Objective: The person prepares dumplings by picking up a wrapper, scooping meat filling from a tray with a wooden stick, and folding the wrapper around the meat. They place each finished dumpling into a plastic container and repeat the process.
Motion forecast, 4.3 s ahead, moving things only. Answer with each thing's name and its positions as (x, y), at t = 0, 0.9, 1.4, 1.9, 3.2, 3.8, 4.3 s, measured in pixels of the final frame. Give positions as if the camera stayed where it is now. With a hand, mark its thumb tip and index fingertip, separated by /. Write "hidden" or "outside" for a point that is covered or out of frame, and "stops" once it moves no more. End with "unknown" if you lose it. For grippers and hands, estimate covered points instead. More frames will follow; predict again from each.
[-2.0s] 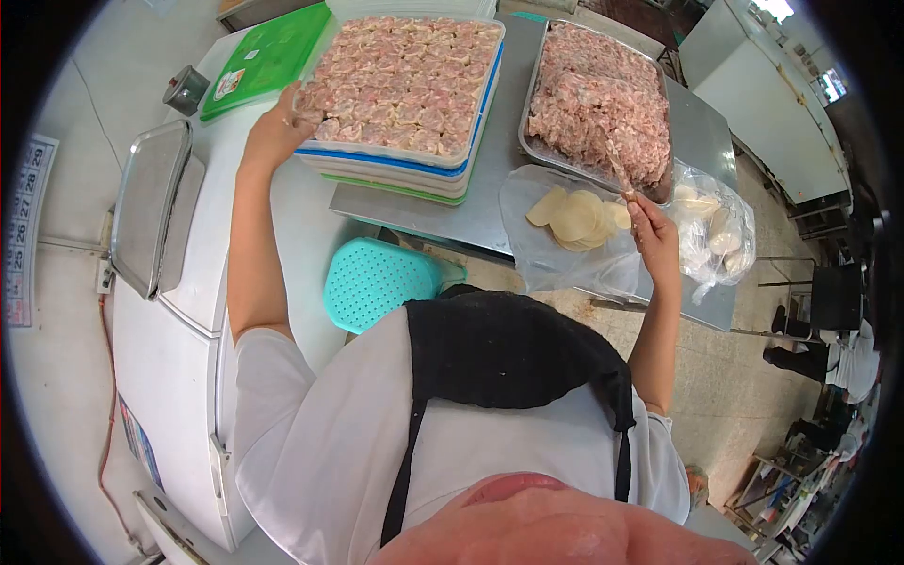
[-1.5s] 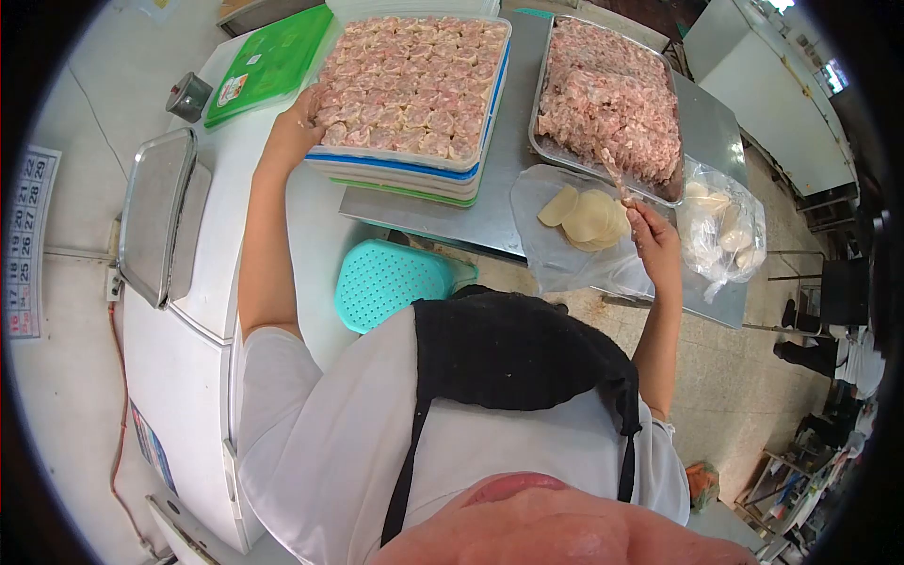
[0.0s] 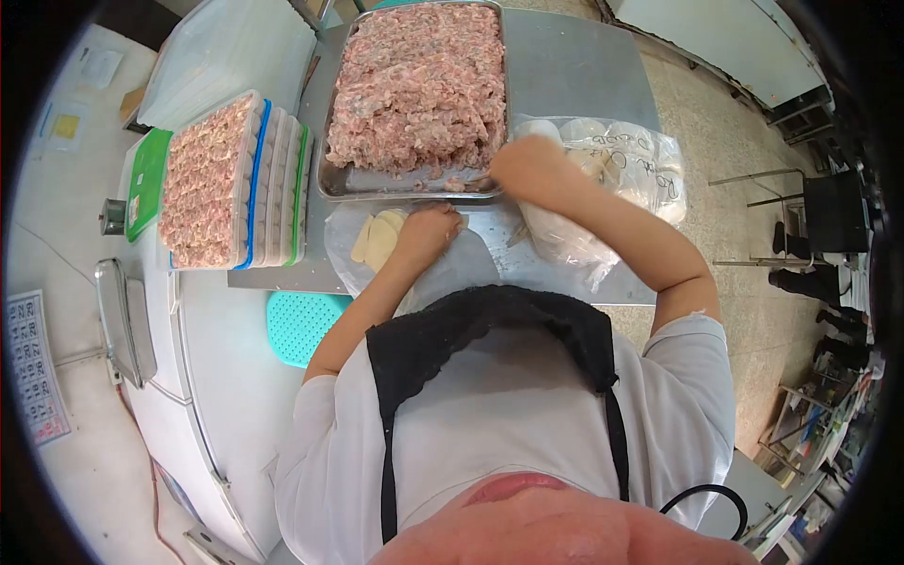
wooden stick: (468, 184) (462, 159) hidden hidden hidden hidden (361, 173)
round dumpling wrapper: hidden (326, 198) (282, 214) (284, 224) (299, 235) (302, 240) (327, 234)
left hand: (453, 224)/(454, 213) (295, 182)/(311, 167) (257, 197)/(271, 185) (253, 207)/(266, 188) (271, 220)/(285, 202) (275, 222)/(295, 207) (305, 220)/(316, 204)
right hand: (510, 173)/(512, 174) (478, 152)/(489, 154) (444, 111)/(452, 113) (445, 160)/(454, 161) (390, 121)/(395, 120) (377, 130)/(386, 127) (380, 167)/(399, 167)

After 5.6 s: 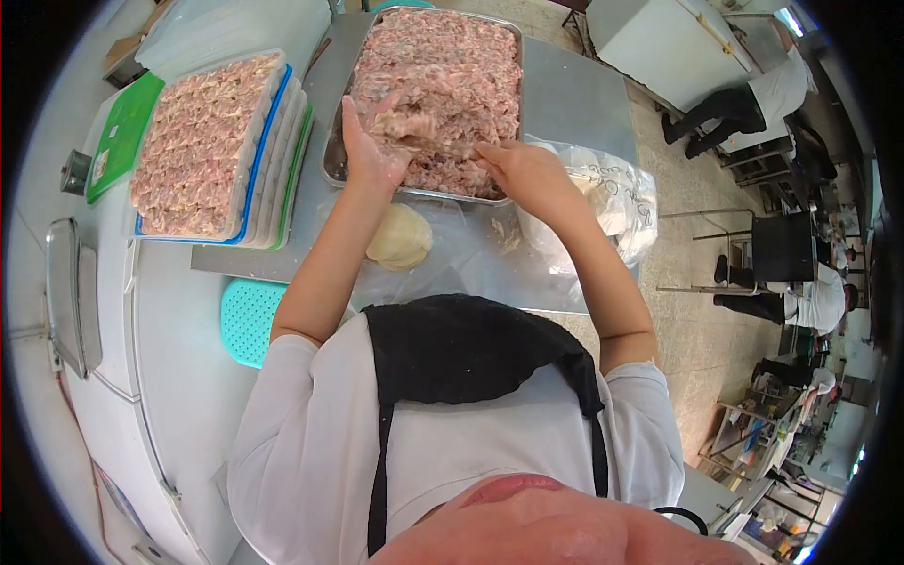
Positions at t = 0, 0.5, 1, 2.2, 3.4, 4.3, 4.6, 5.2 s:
wooden stick: (451, 147) (517, 143) (500, 148) (484, 155) (211, 216) (397, 212) (398, 175) (467, 158)
round dumpling wrapper: (400, 127) (443, 108) (430, 110) (427, 151) (187, 216) (129, 209) hidden hidden
left hand: (348, 94)/(401, 89) (452, 113)/(442, 90) (450, 117)/(431, 86) (452, 174)/(442, 148) (203, 229)/(192, 185) (127, 221)/(130, 182) (127, 208)/(129, 178) (380, 226)/(383, 214)
right hand: (481, 160)/(477, 144) (546, 136)/(533, 132) (535, 154)/(534, 144) (519, 175)/(511, 159) (251, 242)/(256, 213) (404, 221)/(402, 211) (430, 193)/(436, 197) (506, 161)/(516, 164)

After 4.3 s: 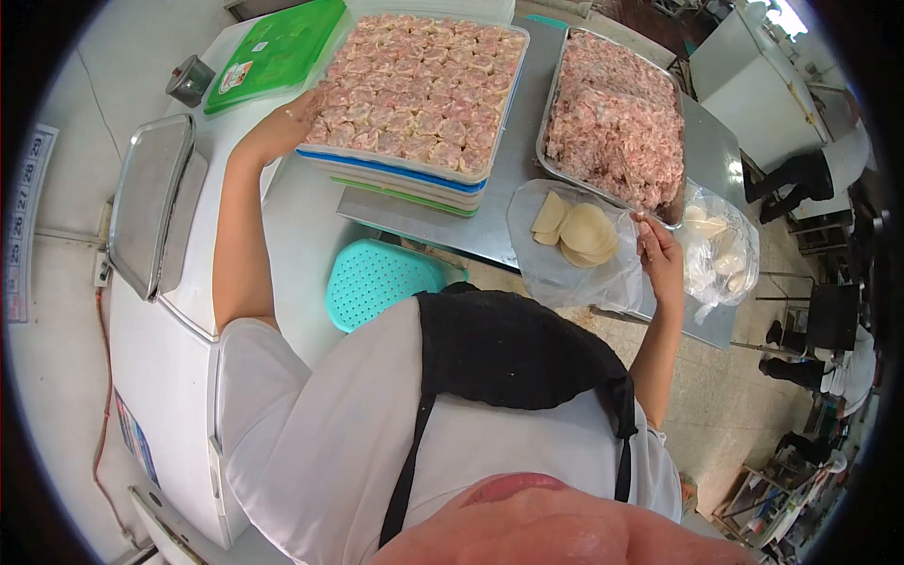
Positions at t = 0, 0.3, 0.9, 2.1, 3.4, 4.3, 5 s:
wooden stick: (633, 212) (633, 183) (662, 184) (643, 193) (656, 209) (702, 184) (666, 181)
round dumpling wrapper: hidden hidden (604, 223) (602, 194) (580, 132) (663, 145) (617, 167)
left hand: (310, 124)/(321, 86) (312, 111)/(319, 81) (603, 220)/(606, 210) (603, 186)/(600, 185) (546, 99)/(573, 101) (679, 154)/(671, 123) (633, 179)/(621, 158)
right hand: (642, 221)/(633, 213) (661, 205)/(653, 209) (688, 195)/(691, 199) (660, 198)/(655, 205) (677, 211)/(686, 221) (721, 190)/(708, 185) (679, 193)/(676, 183)

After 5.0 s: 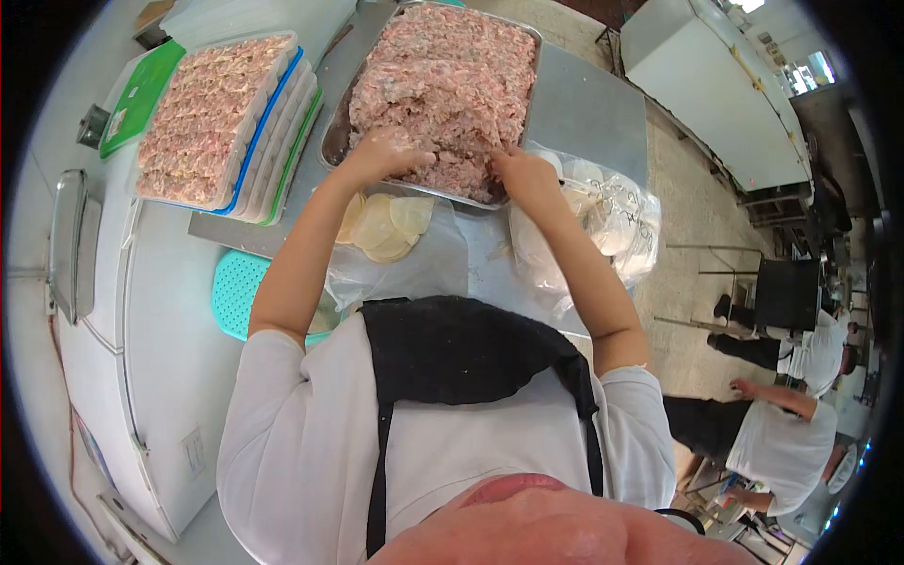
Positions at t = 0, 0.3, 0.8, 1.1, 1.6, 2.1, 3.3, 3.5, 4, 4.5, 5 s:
wooden stick: (473, 151) (474, 146) (495, 147) (321, 145) (390, 178) (354, 182) (365, 190) (369, 202) (386, 206) (400, 162) (467, 186)
round dumpling wrapper: (403, 147) (402, 143) (374, 128) (274, 141) (115, 176) (132, 162) hidden hidden hidden hidden hidden
left hand: (420, 158)/(413, 135) (430, 160)/(425, 125) (390, 149)/(388, 105) (299, 156)/(294, 128) (122, 175)/(111, 151) (134, 172)/(128, 136) (143, 129)/(144, 115) (151, 109)/(155, 96) (126, 104)/(133, 77) (136, 172)/(142, 144) (321, 195)/(334, 175)
right hand: (492, 163)/(491, 151) (521, 160)/(517, 147) (517, 156)/(521, 147) (361, 174)/(369, 152) (389, 200)/(402, 189) (357, 203)/(368, 192) (369, 224)/(378, 209) (370, 232)/(381, 217) (388, 228)/(392, 217) (423, 186)/(419, 205) (491, 181)/(499, 186)

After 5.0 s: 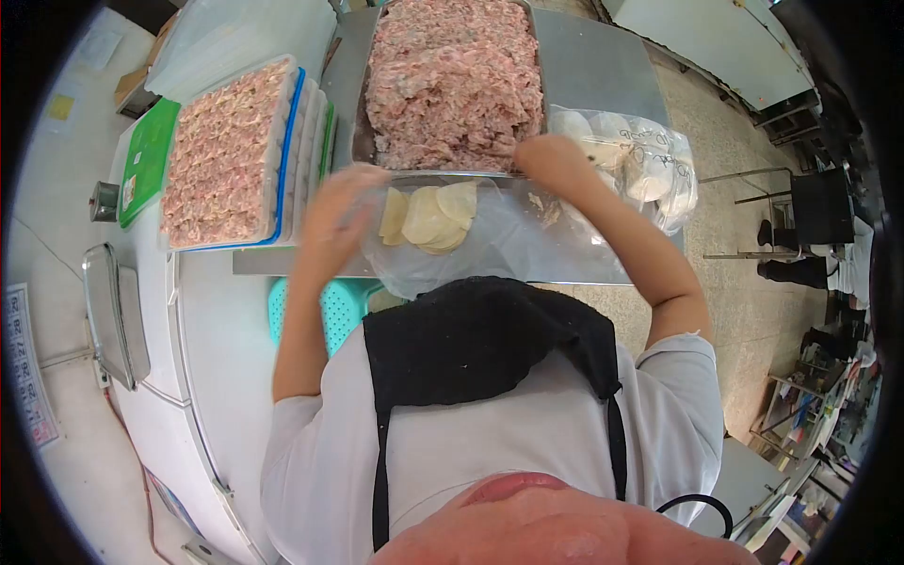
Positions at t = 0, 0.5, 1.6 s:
wooden stick: (506, 161) (503, 165) (456, 124)
round dumpling wrapper: (456, 202) (469, 189) (385, 114)
left hand: (372, 198)/(381, 175) (464, 191)/(457, 190) (347, 89)/(399, 73)
right hand: (528, 151)/(537, 154) (530, 159)/(538, 166) (480, 130)/(488, 120)

